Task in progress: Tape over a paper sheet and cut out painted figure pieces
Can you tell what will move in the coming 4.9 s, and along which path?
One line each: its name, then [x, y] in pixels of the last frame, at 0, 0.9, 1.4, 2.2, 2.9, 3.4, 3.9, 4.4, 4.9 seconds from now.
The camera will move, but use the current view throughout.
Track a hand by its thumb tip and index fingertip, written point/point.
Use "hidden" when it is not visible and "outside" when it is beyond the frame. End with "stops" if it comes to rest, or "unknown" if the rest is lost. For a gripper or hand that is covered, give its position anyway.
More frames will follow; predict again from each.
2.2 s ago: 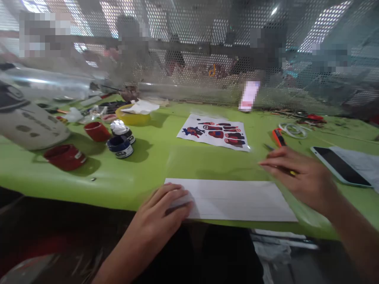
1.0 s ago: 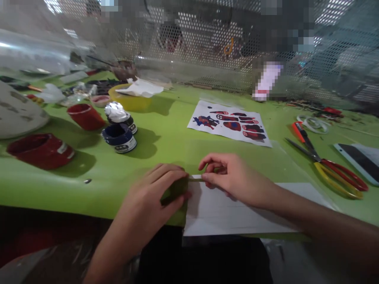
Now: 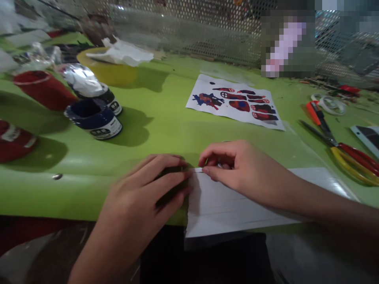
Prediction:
left hand: [185, 185]/[192, 180] [193, 177]/[192, 175] [192, 178]/[192, 178] [191, 176]/[187, 177] [189, 179]/[198, 171] [193, 181]/[198, 179] [191, 181]/[195, 183] [193, 181]/[190, 196] [192, 184]/[194, 181]

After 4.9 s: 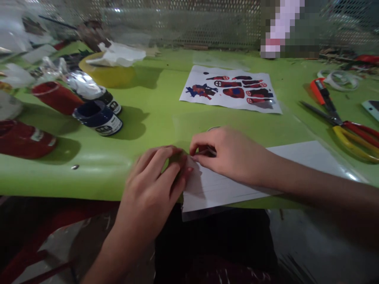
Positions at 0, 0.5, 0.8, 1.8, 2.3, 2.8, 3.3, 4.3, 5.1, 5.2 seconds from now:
white lined paper strip: [252, 187] [252, 187] [252, 187] [252, 187] [252, 187] [252, 180] [252, 178] [218, 180] [212, 179] [212, 179]
thin white tape roll: [213, 145] [240, 141] [237, 138] [234, 137] [235, 136] [253, 134] [256, 137] [262, 143] [257, 143] [256, 143]
clear plastic sheet: [246, 151] [246, 151] [246, 151] [246, 151] [246, 151] [246, 152] [245, 153] [217, 153] [210, 152] [210, 152]
left hand: [184, 168]/[187, 166] [185, 168]/[187, 169] [187, 167]/[188, 168] [185, 169]/[198, 159] [191, 173]/[203, 156] [175, 173]/[182, 163] [215, 169]/[218, 163] [165, 170]/[170, 163] [191, 162]/[195, 158] [189, 162]/[195, 158]
right hand: [198, 155]/[192, 159] [235, 141]/[219, 142] [226, 146]/[231, 151] [226, 148]/[230, 152] [225, 148]/[229, 153] [223, 148]/[231, 149] [234, 152]/[239, 155] [250, 152]/[245, 157] [236, 154]/[247, 164] [237, 156]/[247, 165]

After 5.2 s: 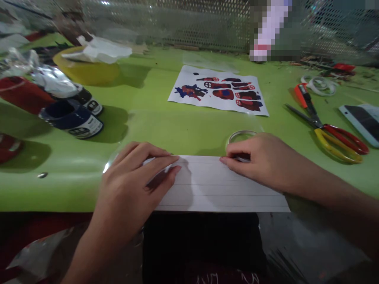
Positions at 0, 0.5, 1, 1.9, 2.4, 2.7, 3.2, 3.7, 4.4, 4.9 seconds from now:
white lined paper strip: [200, 183] [200, 183] [200, 183] [196, 181] [191, 181] [185, 186] stops
thin white tape roll: [243, 145] [241, 144] [239, 143] [239, 142] [250, 149] [257, 153] [289, 155] [294, 158] [287, 152] [286, 153]
clear plastic sheet: [199, 155] [199, 155] [199, 155] [195, 154] [194, 154] [189, 157] stops
left hand: [174, 166]/[181, 162] [172, 166]/[181, 160] [173, 170]/[181, 156] [181, 176]/[192, 156] [211, 174]/[210, 171] [211, 174]/[217, 159] [212, 175]/[216, 158] [212, 177]/[217, 160] [207, 179]/[222, 163] [209, 180]/[226, 162]
right hand: [225, 159]/[234, 168] [223, 158]/[240, 168] [220, 158]/[241, 168] [224, 159]/[240, 169] [224, 159]/[235, 167] [239, 158]/[247, 160] [267, 160]/[267, 165] [272, 158]/[273, 167] [268, 163]/[276, 171] [267, 163]/[279, 172]

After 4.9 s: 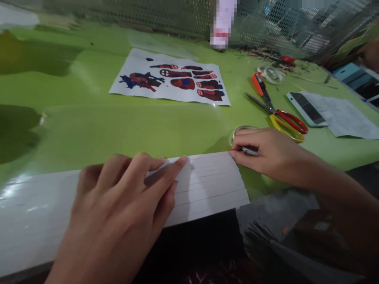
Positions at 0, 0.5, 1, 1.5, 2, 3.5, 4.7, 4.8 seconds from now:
white lined paper strip: [139, 197] [139, 197] [139, 197] [148, 175] [147, 179] stops
thin white tape roll: [246, 140] [247, 141] [253, 146] [253, 144] [256, 143] [256, 146] [282, 138] [284, 137]
clear plastic sheet: [142, 159] [142, 159] [142, 159] [155, 141] [152, 140] stops
left hand: [167, 185]/[185, 160] [177, 181]/[195, 160] [214, 169]/[212, 169] [226, 158]/[227, 160] [228, 160]/[229, 163] [215, 157]/[223, 159] [223, 160]/[232, 153] [224, 158]/[240, 151]
right hand: [231, 153]/[242, 160] [233, 153]/[241, 159] [230, 151]/[243, 155] [240, 153]/[240, 154] [242, 154]/[238, 154] [242, 152]/[239, 156] [270, 151]/[265, 141] [271, 150]/[266, 139]

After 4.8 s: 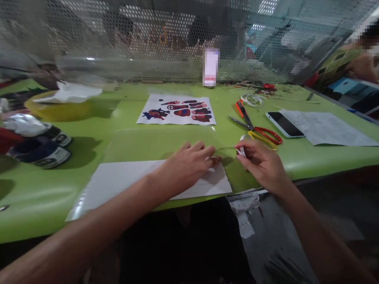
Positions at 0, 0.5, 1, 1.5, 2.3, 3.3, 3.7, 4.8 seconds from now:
white lined paper strip: [153, 177] [159, 180] [189, 172] [187, 181] stops
thin white tape roll: [244, 146] [241, 139] [226, 131] [180, 156] [156, 156] [145, 155] stops
clear plastic sheet: [161, 159] [162, 159] [187, 153] [188, 156] stops
left hand: [205, 163]/[218, 159] [194, 205]/[204, 178] [220, 197]/[231, 171] [157, 163]/[155, 155] [124, 157]/[127, 154] [116, 168]/[122, 163] [114, 169]/[119, 163] [116, 171]/[115, 172]
right hand: [237, 155]/[233, 148] [239, 145]/[231, 129] [217, 137]/[215, 127] [180, 156]/[166, 145] [146, 159]/[148, 163] [132, 162]/[130, 164] stops

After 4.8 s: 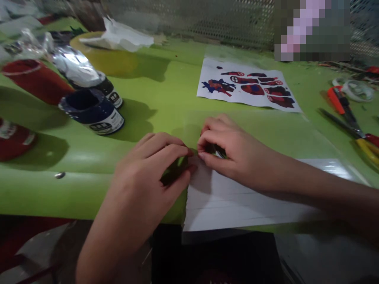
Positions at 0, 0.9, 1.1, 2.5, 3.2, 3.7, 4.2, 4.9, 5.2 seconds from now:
thin white tape roll: [219, 150] [219, 150] [219, 150] [215, 150] [245, 149] [238, 142] [260, 146] [257, 143] [256, 143]
left hand: [189, 165]/[191, 168] [186, 163]/[190, 166] [187, 164]/[191, 165] [190, 162]/[182, 168] [193, 171]/[199, 169] [198, 176]/[208, 166] [201, 178]/[207, 162] [201, 178]/[213, 163] [205, 179]/[214, 161]
right hand: [199, 152]/[202, 158] [198, 154]/[202, 157] [200, 153]/[202, 157] [201, 155]/[191, 157] [227, 144]/[220, 145] [242, 161]/[226, 160] [251, 158]/[237, 162] [241, 159]/[240, 167] [248, 161]/[229, 159]

